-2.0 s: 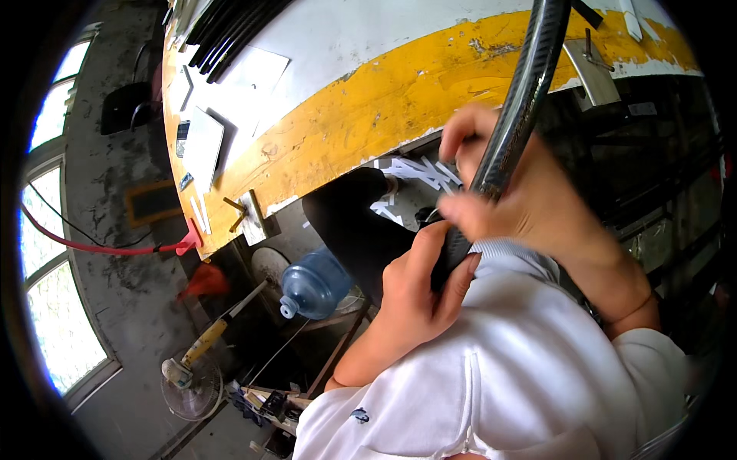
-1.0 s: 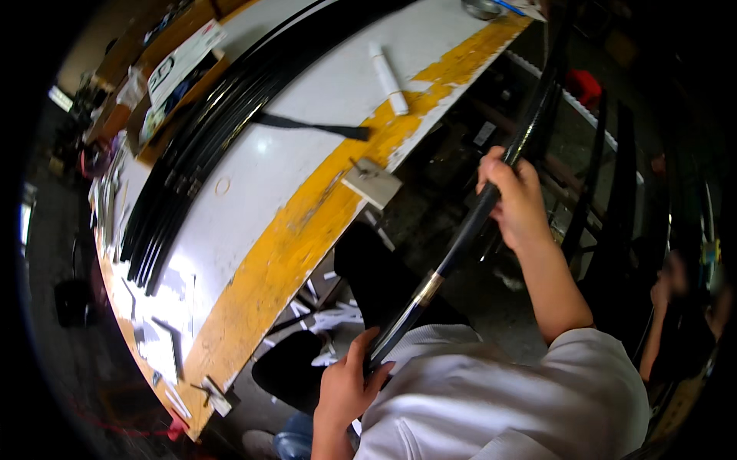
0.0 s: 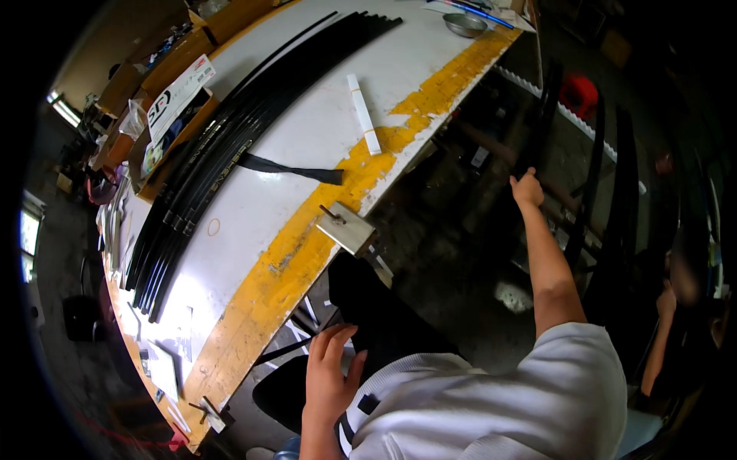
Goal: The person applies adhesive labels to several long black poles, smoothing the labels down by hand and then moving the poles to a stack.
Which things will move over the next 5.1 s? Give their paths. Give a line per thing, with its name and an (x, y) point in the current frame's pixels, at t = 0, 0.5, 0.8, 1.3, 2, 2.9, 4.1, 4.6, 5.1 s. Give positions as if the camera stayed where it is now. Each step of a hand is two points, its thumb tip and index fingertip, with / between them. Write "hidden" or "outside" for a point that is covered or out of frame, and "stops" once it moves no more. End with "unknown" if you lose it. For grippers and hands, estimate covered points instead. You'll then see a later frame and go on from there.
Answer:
long black pole with gold band: (526, 170) (526, 165) (511, 148) hidden hidden hidden hidden hidden hidden
right hand: (512, 177)/(532, 171) (517, 169)/(530, 167) (493, 149)/(502, 145) (408, 165)/(409, 158) (384, 332)/(366, 314) (345, 384)/(339, 372) (335, 410)/(334, 407) (248, 372)/(245, 363) (193, 318)/(174, 302)

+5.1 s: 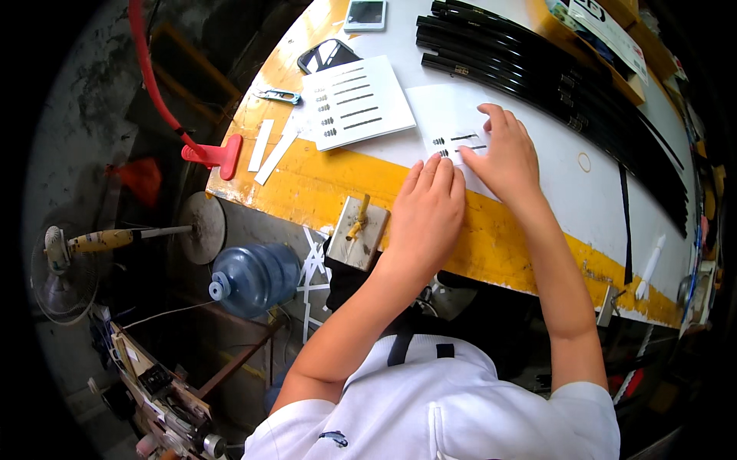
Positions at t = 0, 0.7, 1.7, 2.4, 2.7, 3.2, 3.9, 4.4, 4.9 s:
long black pole with gold band: (599, 140) (599, 140) (599, 139) (577, 293) (539, 295) (516, 272) (505, 261) (545, 275) (517, 263)
left hand: (450, 197)/(455, 168) (482, 195)/(479, 160) (478, 220)/(490, 189) (532, 303)/(566, 264) (473, 295)/(485, 258) (443, 261)/(461, 236) (432, 245)/(456, 223) (431, 250)/(445, 221) (463, 227)/(451, 183)
right hand: (471, 141)/(486, 108) (498, 125)/(499, 121) (610, 154)/(608, 140) (605, 292)/(610, 277) (605, 307)/(618, 294) (586, 289)/(595, 281) (579, 290)/(587, 278) (574, 295)/(588, 278) (532, 169)/(537, 147)

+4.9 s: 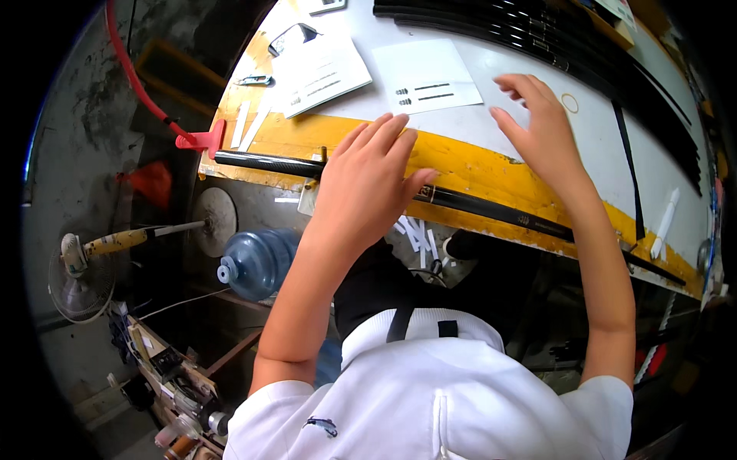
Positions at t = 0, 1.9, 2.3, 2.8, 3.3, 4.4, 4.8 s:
clear label with gold lettering: (425, 87) (560, 283) (535, 276) (537, 233) stops
left hand: (427, 171)/(410, 129) (522, 270)/(513, 266) (499, 269)/(496, 266) (511, 224)/(495, 226) (513, 219)/(503, 220) stops
right hand: (500, 108)/(503, 86) (621, 282)/(609, 287) (584, 283)/(588, 283) (572, 246)/(590, 242) (570, 246)/(584, 234) stops

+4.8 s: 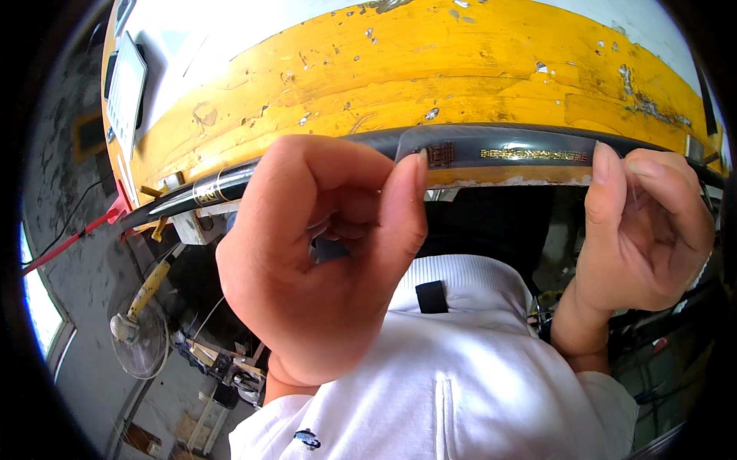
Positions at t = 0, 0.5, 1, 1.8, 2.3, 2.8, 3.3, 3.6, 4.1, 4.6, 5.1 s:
clear label with gold lettering: (509, 151) (503, 151) (503, 154) (514, 166) (512, 160) (512, 159) (505, 160) (505, 159) (499, 161) (497, 160) (520, 156)
left hand: (418, 157)/(384, 181) (408, 157)/(379, 182) (400, 159)/(377, 184) (412, 161)/(378, 186) (425, 165)/(379, 191) (420, 162)/(380, 189) (412, 161)/(377, 186) (407, 159)/(373, 188) (393, 161)/(365, 190) (396, 180)/(363, 192) (413, 158)/(378, 189)
right hand: (597, 171)/(631, 157) (594, 166)/(629, 151) (595, 160)/(630, 149) (595, 180)/(639, 172) (590, 169)/(644, 157) (584, 163)/(650, 156) (584, 163)/(630, 153) (587, 161)/(633, 155) (590, 162)/(632, 155) (588, 167)/(626, 159) (607, 183)/(608, 156)

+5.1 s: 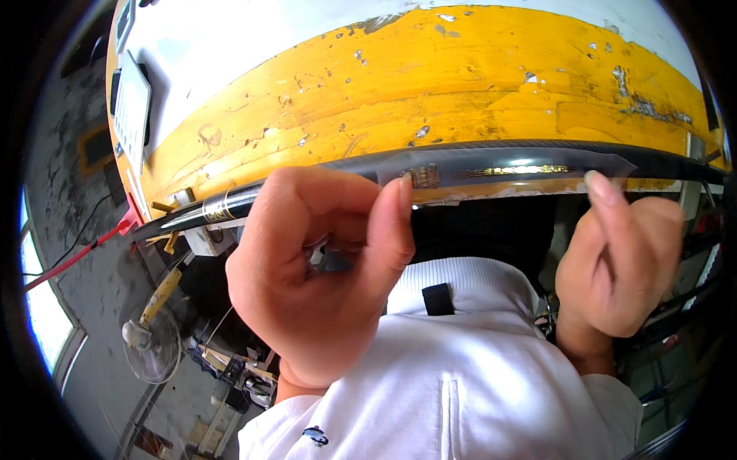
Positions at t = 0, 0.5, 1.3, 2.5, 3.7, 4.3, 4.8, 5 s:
long black pole with gold band: (426, 161) (426, 161) (426, 161) (418, 164) (634, 302) (591, 355) (632, 319) (616, 340)
clear label with gold lettering: (504, 170) (505, 168) (507, 170) (503, 156) (581, 297) (570, 332) (581, 313) (577, 329)
left hand: (399, 181)/(368, 211) (405, 188)/(373, 209) (404, 187)/(371, 213) (308, 194)/(330, 158) (473, 361)/(473, 328) (477, 366)/(480, 344) (477, 366)/(482, 347) (469, 364)/(470, 340)
right hand: (598, 190)/(594, 165) (573, 198)/(565, 150) (569, 200)/(563, 153) (472, 221)/(424, 149) (578, 374)/(583, 339) (640, 359)/(681, 271) (508, 372)/(550, 312) (700, 317)/(712, 222)

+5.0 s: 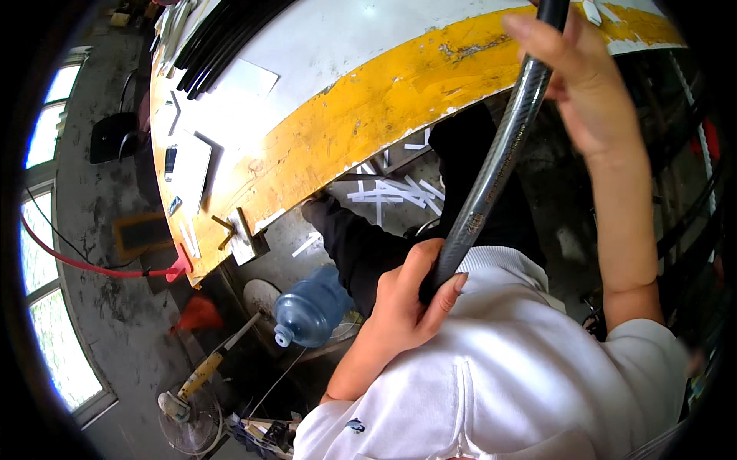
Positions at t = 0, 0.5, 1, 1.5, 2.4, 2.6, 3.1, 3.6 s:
long black pole with gold band: (509, 140) (506, 129) (649, 185) (655, 180) hidden hidden hidden hidden
left hand: (461, 276)/(448, 246) (465, 271)/(452, 237) (493, 274)/(493, 234) (508, 244)/(527, 213) unknown
right hand: (497, 60)/(492, 41) (445, 203)/(457, 191) (618, 176)/(619, 176) (651, 173)/(656, 181) (583, 8)/outside outside outside outside

